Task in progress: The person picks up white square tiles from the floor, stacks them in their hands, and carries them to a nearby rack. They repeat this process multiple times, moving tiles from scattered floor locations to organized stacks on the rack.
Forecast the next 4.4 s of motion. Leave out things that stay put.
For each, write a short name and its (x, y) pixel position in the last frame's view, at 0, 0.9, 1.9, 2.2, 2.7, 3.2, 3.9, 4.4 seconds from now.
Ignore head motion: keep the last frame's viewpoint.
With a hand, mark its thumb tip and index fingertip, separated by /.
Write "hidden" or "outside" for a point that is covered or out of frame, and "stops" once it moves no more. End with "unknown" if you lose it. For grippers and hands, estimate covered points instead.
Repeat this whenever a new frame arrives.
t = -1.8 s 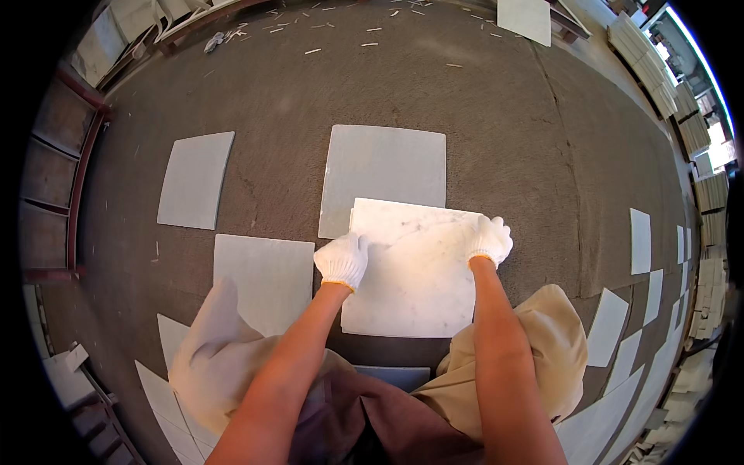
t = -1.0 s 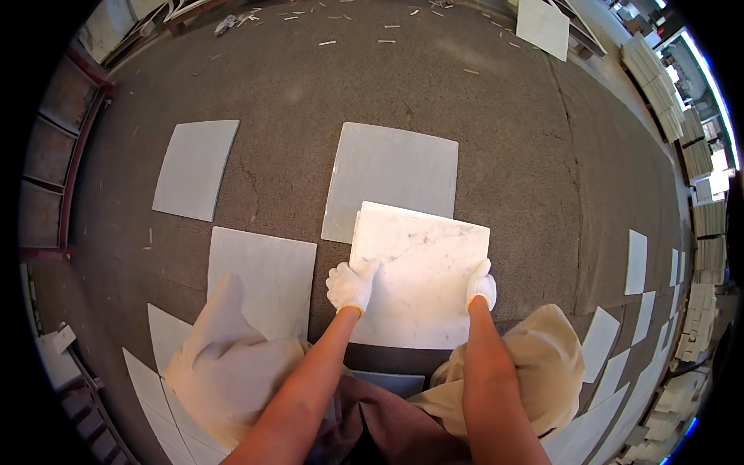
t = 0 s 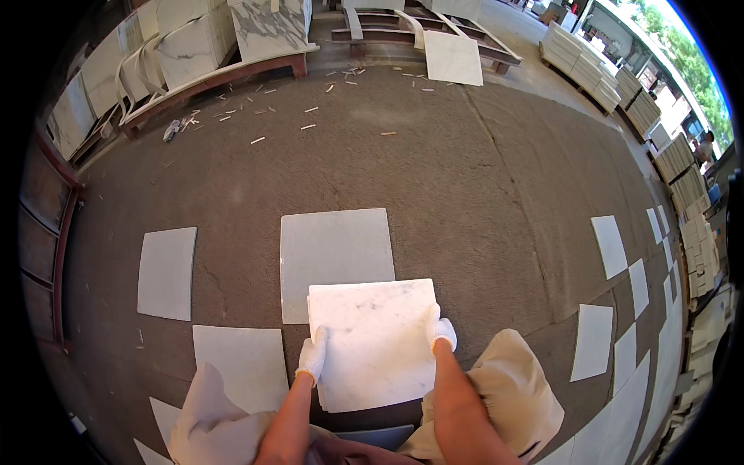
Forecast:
stack of white marble tiles: (374, 344) (371, 355) (358, 336) (360, 345) (366, 353) (367, 350) (380, 330) (328, 352)
left hand: (320, 329)/(317, 342) (315, 340)/(312, 357) (267, 322)/(276, 332) (277, 328)/(283, 339) (266, 337)/(289, 329) (265, 338)/(292, 336) (272, 341)/(291, 339) (228, 362)/(261, 374)
right hand: (435, 306)/(439, 324) (426, 312)/(427, 330) (442, 299)/(436, 305) (442, 301)/(434, 310) (439, 306)/(417, 311) (441, 308)/(415, 313) (456, 312)/(437, 304) (405, 313)/(388, 315)

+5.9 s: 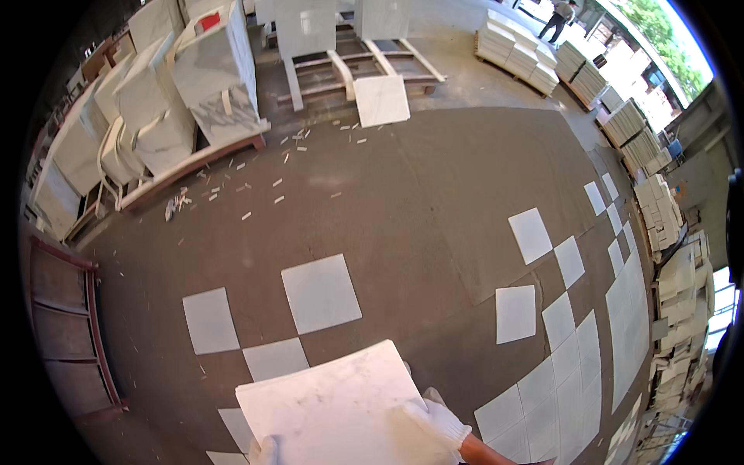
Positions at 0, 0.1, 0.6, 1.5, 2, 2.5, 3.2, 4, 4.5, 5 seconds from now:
stack of white marble tiles: (335, 416) (351, 419) (547, 425) (588, 178) (620, 135) (621, 116) (640, 121) (666, 155) (676, 175) (686, 193)
left hand: (278, 434)/(273, 422) (281, 440)/(275, 424) outside/(386, 437) (538, 111)/(513, 114) (593, 90)/(579, 91) (607, 82)/(596, 84) (632, 99)/(630, 102) (662, 136)/(659, 138) (676, 159)/(675, 162) (687, 178)/(684, 180)
right hand: (405, 412)/(405, 412) (443, 437)/(435, 417) (614, 403)/(591, 393) (635, 219)/(617, 226) (650, 174)/(639, 177) (642, 151)/(635, 154) (655, 146)/(649, 151) (675, 173)/(669, 178) (681, 192)/(677, 197) (690, 210)/(687, 213)

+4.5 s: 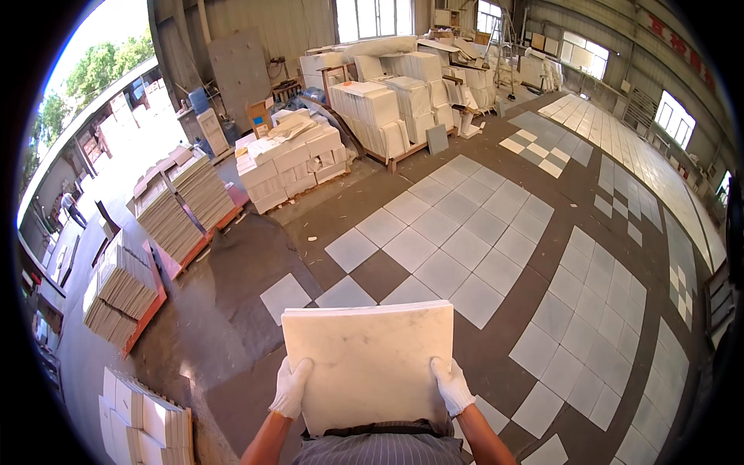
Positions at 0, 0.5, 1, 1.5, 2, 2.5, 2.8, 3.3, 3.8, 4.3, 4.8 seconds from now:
stack of white marble tiles: (370, 367) (356, 235) (333, 179) (300, 142) (313, 119) (337, 102) (348, 92) (368, 85) (377, 84) (376, 83) (368, 83)
left hand: (309, 363)/(311, 353) (313, 230)/(311, 234) (299, 178)/(299, 184) (277, 137)/(278, 143) (294, 111)/(293, 116) (321, 96)/(321, 101) (334, 91)/(334, 96) (356, 83)/(356, 88) (365, 80)/(364, 86) (364, 82)/(363, 88) (355, 86)/(357, 89)
right hand: (433, 359)/(433, 357) (403, 224)/(402, 231) (369, 173)/(370, 180) (330, 141)/(334, 150) (335, 117)/(337, 125) (358, 104)/(360, 111) (367, 93)/(367, 99) (386, 87)/(387, 95) (396, 85)/(397, 91) (393, 83)/(394, 90) (383, 82)/(385, 89)

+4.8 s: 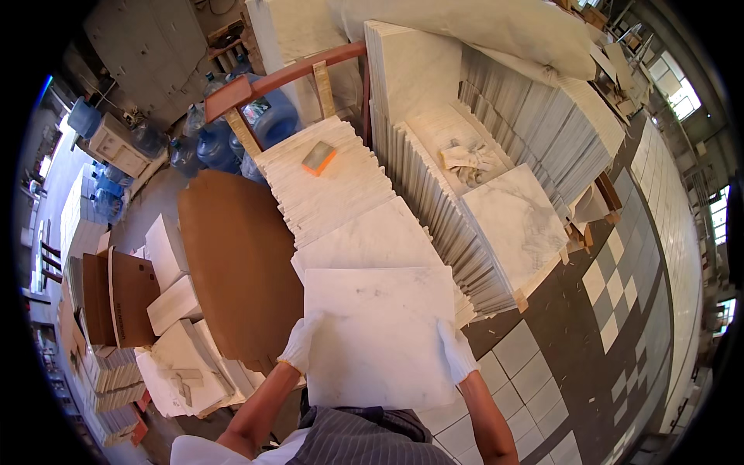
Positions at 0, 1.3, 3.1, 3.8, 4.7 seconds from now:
stack of white marble tiles: (379, 335) (375, 276) (401, 271) stops
left hand: (322, 315)/(330, 319) (324, 279)/(337, 282) outside outside outside
right hand: (443, 322)/(439, 324) (389, 245)/(396, 238) outside outside outside

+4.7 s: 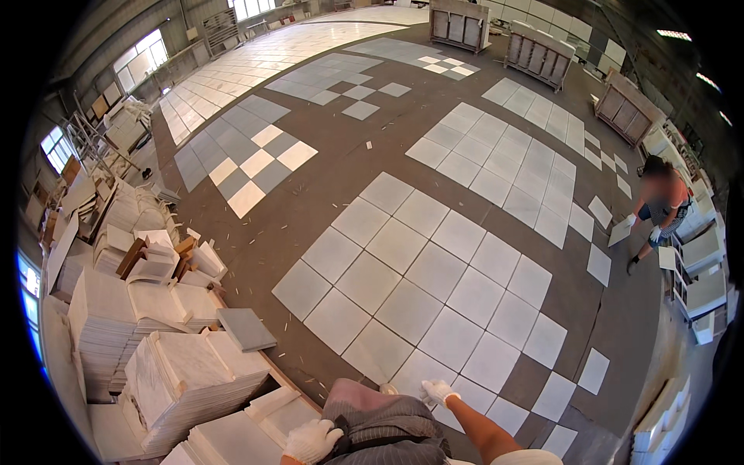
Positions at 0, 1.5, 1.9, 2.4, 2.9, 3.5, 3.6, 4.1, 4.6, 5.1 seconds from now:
left hand: (347, 434)/(340, 431) (210, 240)/(212, 244) (199, 187)/(200, 190) (192, 174)/(193, 177) (177, 157)/(180, 162) (172, 150)/(173, 155) (175, 151)/(176, 154) (176, 153)/(178, 154) (166, 152)/(168, 155) (194, 161)/(196, 164)
right hand: (424, 382)/(421, 390) (313, 245)/(320, 249) (236, 176)/(238, 182) (217, 177)/(217, 180) (220, 162)/(223, 168) (200, 142)/(201, 145) (197, 140)/(198, 143) (187, 153)/(195, 154) (173, 148)/(175, 153) (184, 163)/(183, 168)

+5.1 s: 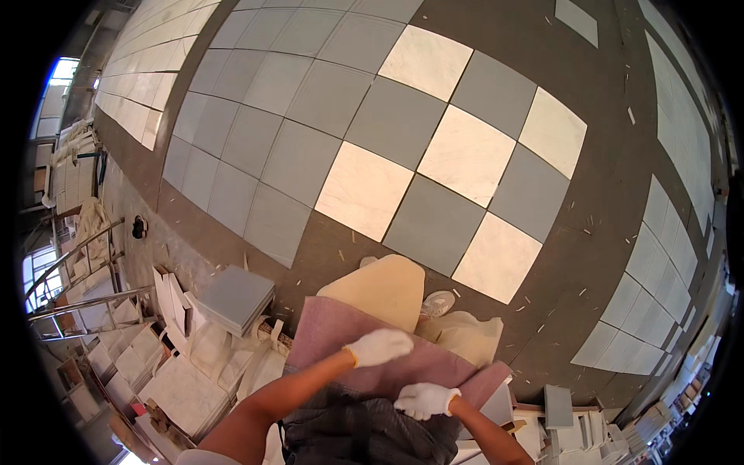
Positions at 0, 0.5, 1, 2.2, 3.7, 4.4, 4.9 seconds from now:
white marble tile: (363, 191) (363, 191) (359, 191) (359, 187) (428, 212) (432, 210) (484, 250)
left hand: (404, 353)/(409, 349) (394, 217)/(385, 212) (359, 219)/(344, 224) (354, 201)/(355, 198) (424, 226)/(422, 217) (426, 226)/(424, 219) (462, 257)/(462, 250)
right hand: (398, 401)/(404, 405) (457, 249)/(464, 244) (438, 250)/(466, 246) (439, 242)/(466, 246) (515, 272)/(529, 275) (480, 245)/(496, 243) (510, 262)/(511, 266)

